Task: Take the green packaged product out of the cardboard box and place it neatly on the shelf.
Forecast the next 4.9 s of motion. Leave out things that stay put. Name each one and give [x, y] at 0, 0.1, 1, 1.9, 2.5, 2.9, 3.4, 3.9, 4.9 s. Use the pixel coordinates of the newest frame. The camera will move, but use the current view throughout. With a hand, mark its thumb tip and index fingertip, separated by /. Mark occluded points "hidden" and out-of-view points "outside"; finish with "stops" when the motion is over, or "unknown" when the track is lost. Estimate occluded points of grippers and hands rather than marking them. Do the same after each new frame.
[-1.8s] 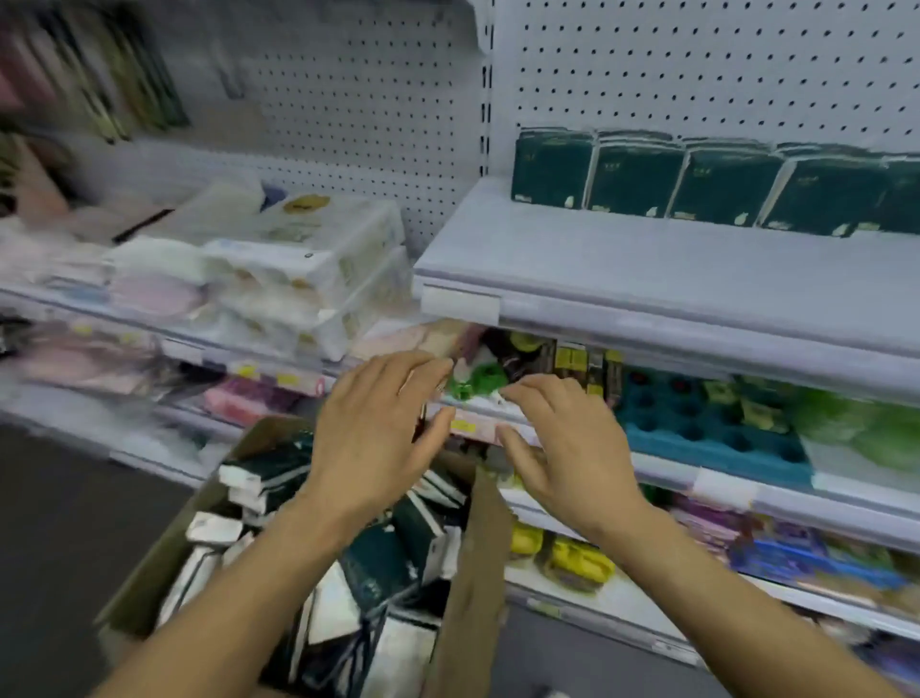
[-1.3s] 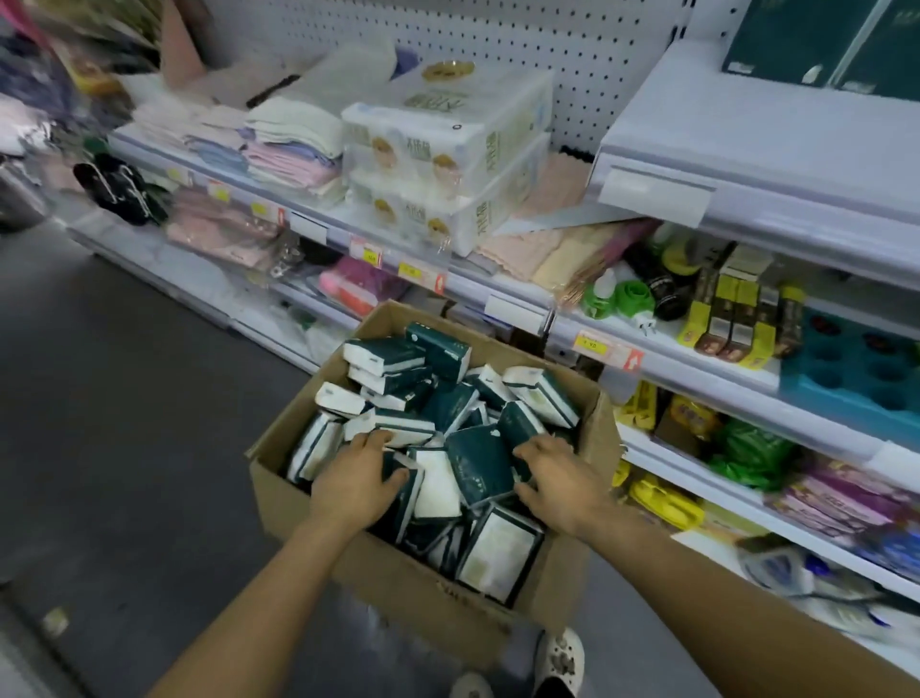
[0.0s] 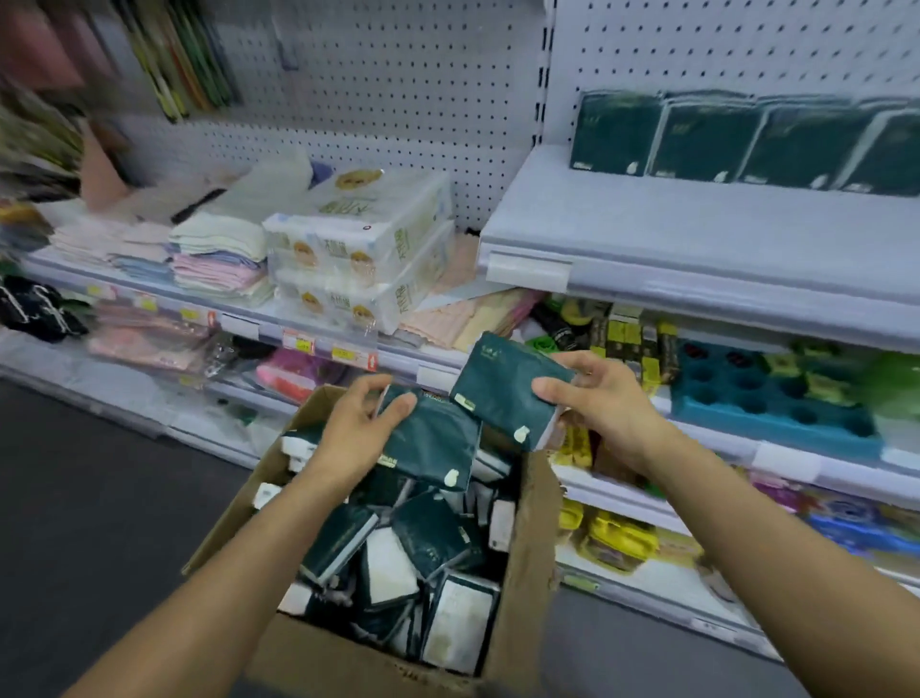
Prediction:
green tissue pack: [507, 389] [553, 350] outside outside stops
green tissue pack: [428, 438] [457, 396] [881, 220] outside outside outside outside outside outside
left hand: [415, 394]/[402, 380] [444, 352]/[431, 340] [911, 147]/[870, 157] outside/[918, 145] outside outside outside outside [427, 412]/[407, 360]
right hand: [531, 386]/[543, 367] [582, 354]/[587, 335] outside outside outside outside outside outside [502, 425]/[500, 388]

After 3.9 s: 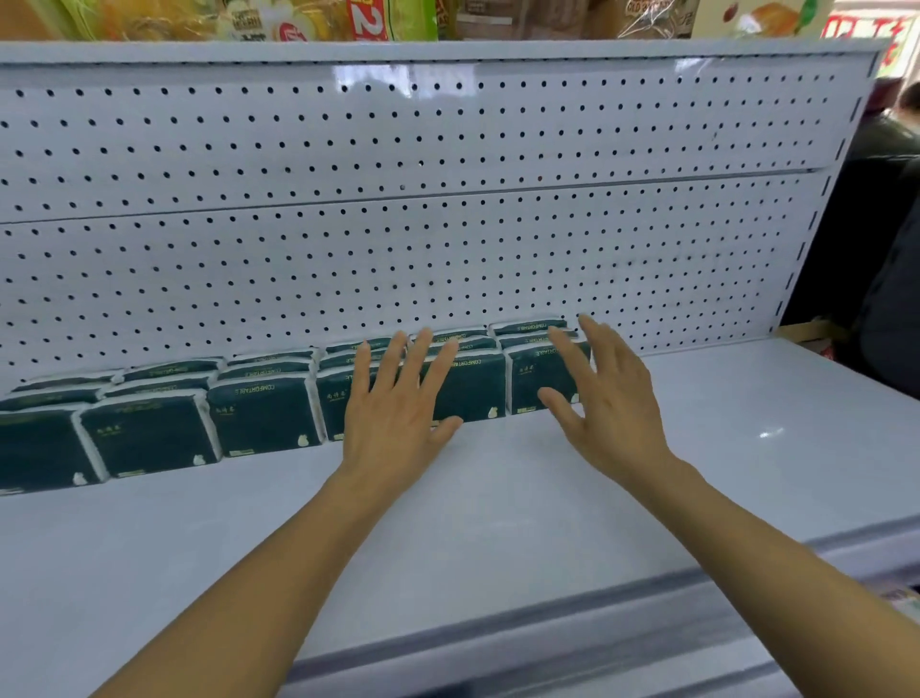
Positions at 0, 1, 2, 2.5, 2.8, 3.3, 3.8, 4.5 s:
left hand: [460, 407]/[444, 331] outside outside outside unknown
right hand: [547, 387]/[559, 333] outside outside outside outside outside [2, 553]/[28, 551] [56, 464]/[87, 453]

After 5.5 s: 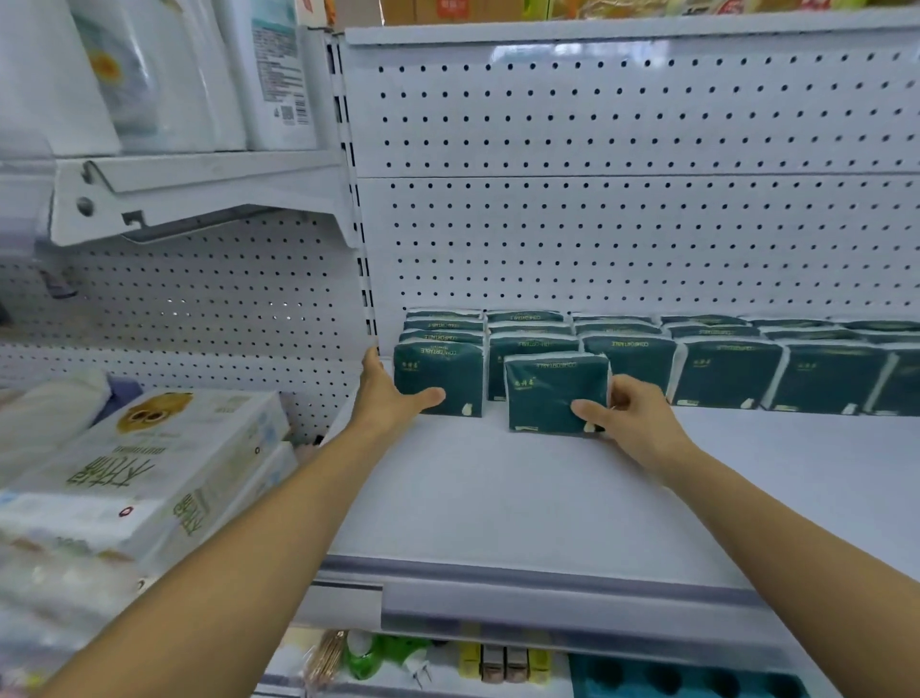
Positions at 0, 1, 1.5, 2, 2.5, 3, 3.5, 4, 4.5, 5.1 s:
green tissue pack: [556, 393] [529, 376] stops
green tissue pack: outside outside outside outside outside outside outside outside [423, 562] [676, 430]
green tissue pack: hidden hidden hidden hidden outside outside outside outside [307, 540] [514, 439]
left hand: [442, 387]/[372, 342] [442, 389]/[371, 329] [316, 649]/[280, 565] outside outside outside outside outside [306, 515]/[291, 499] [486, 431]/[461, 399]
right hand: [574, 405]/[610, 418] [564, 391]/[598, 353] [382, 672]/[396, 578] outside outside outside outside outside [466, 588]/[485, 533] [707, 431]/[731, 412]

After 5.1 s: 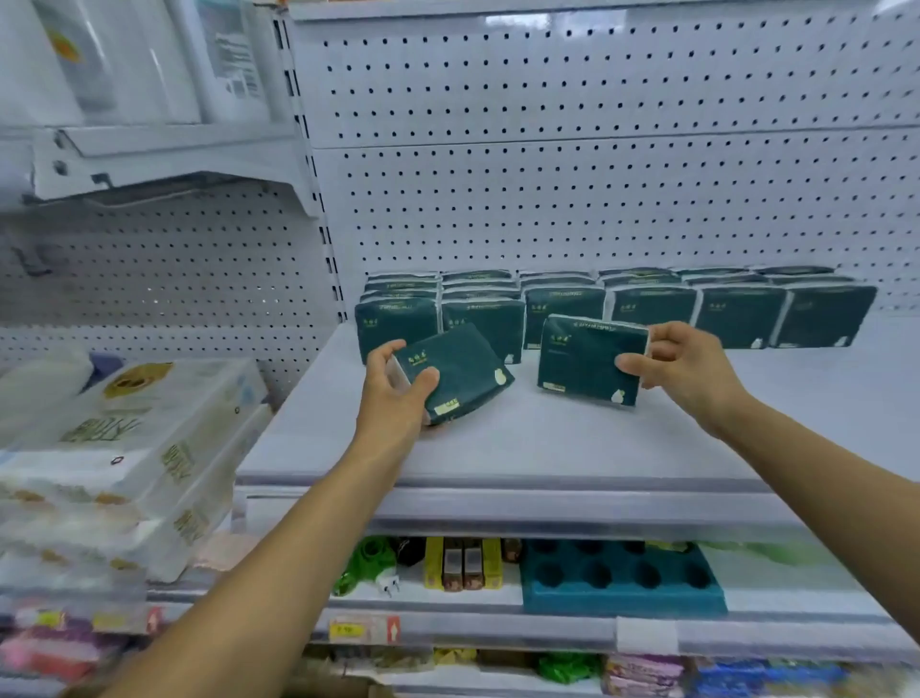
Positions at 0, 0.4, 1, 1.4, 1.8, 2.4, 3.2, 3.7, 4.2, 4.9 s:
green tissue pack: [592, 360] [577, 336] [571, 329] stops
green tissue pack: [453, 373] [480, 362] [516, 358] [625, 365] [672, 338] [656, 330] [650, 320] stops
left hand: [429, 367]/[406, 342] [462, 355]/[439, 330] [497, 351]/[468, 320] [545, 338]/[530, 289] [570, 346]/[574, 276] [572, 343]/[573, 281] [528, 433]/[503, 368] outside outside outside
right hand: [616, 358]/[638, 342] [603, 333]/[615, 328] [576, 326]/[579, 335] [652, 374]/[655, 357] [700, 347]/[720, 347] [682, 331]/[701, 323] [593, 440]/[602, 396] outside outside outside/[285, 694]

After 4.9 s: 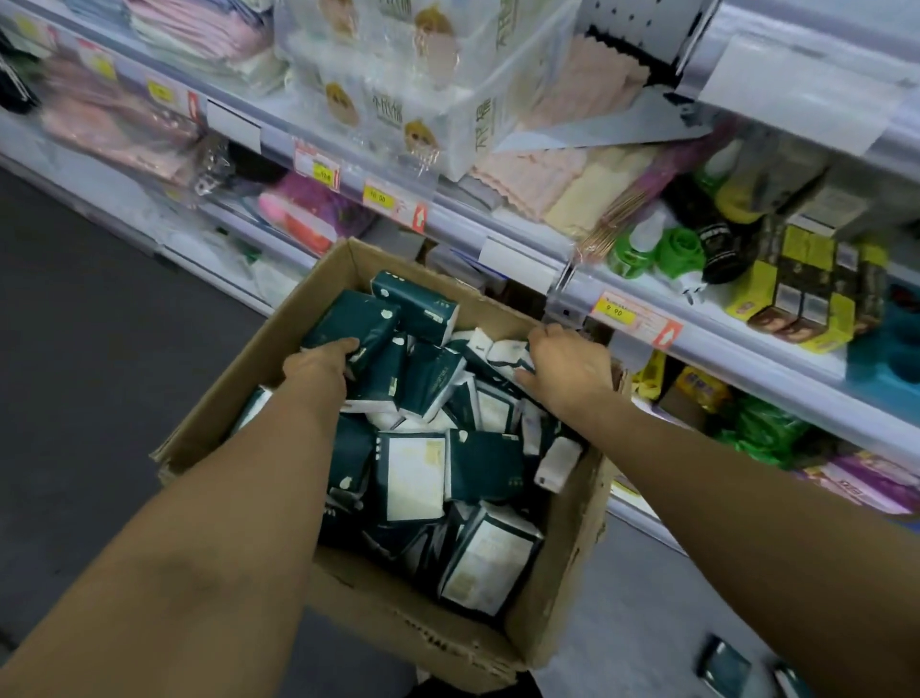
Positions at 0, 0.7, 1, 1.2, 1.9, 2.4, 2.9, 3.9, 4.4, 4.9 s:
green tissue pack: [506, 363] [492, 299] [644, 229] [876, 156] outside outside outside outside stops
green tissue pack: [349, 330] [386, 327] [499, 227] [763, 108] outside outside outside outside outside outside
left hand: [357, 335]/[343, 359] [393, 322]/[366, 320] [531, 212]/[461, 199] outside/[694, 64] unknown
right hand: [517, 365]/[536, 337] [509, 388]/[515, 330] [739, 313]/[808, 221] outside unknown

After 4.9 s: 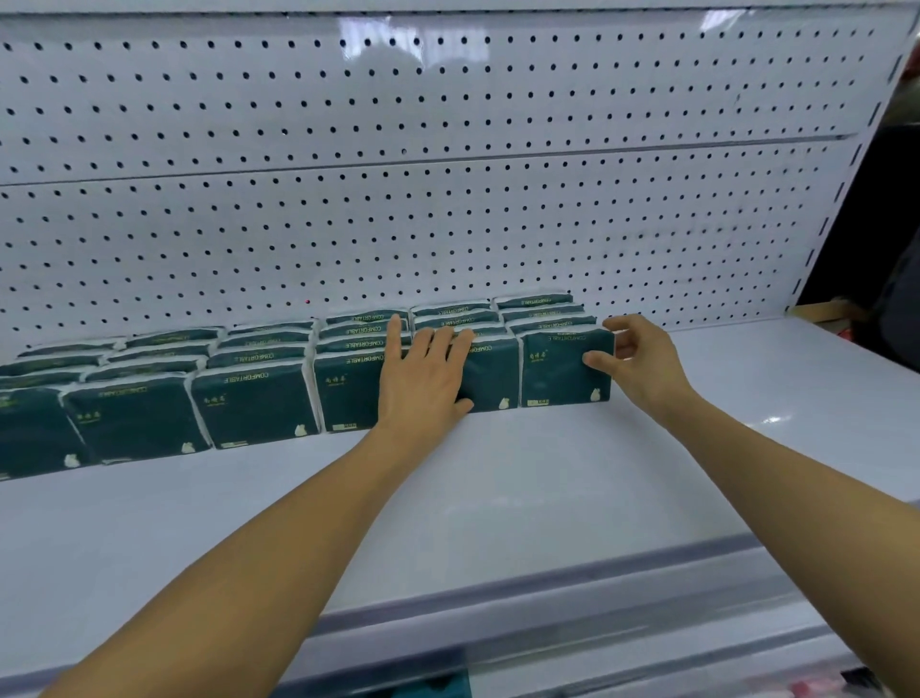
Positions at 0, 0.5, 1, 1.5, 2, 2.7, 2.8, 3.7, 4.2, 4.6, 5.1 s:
left hand: [474, 389]/[465, 323] [485, 390]/[468, 309] [363, 543]/[327, 480] outside outside outside outside outside unknown
right hand: [588, 350]/[604, 323] [589, 357]/[612, 313] [435, 538]/[442, 469] outside outside outside outside outside outside outside outside

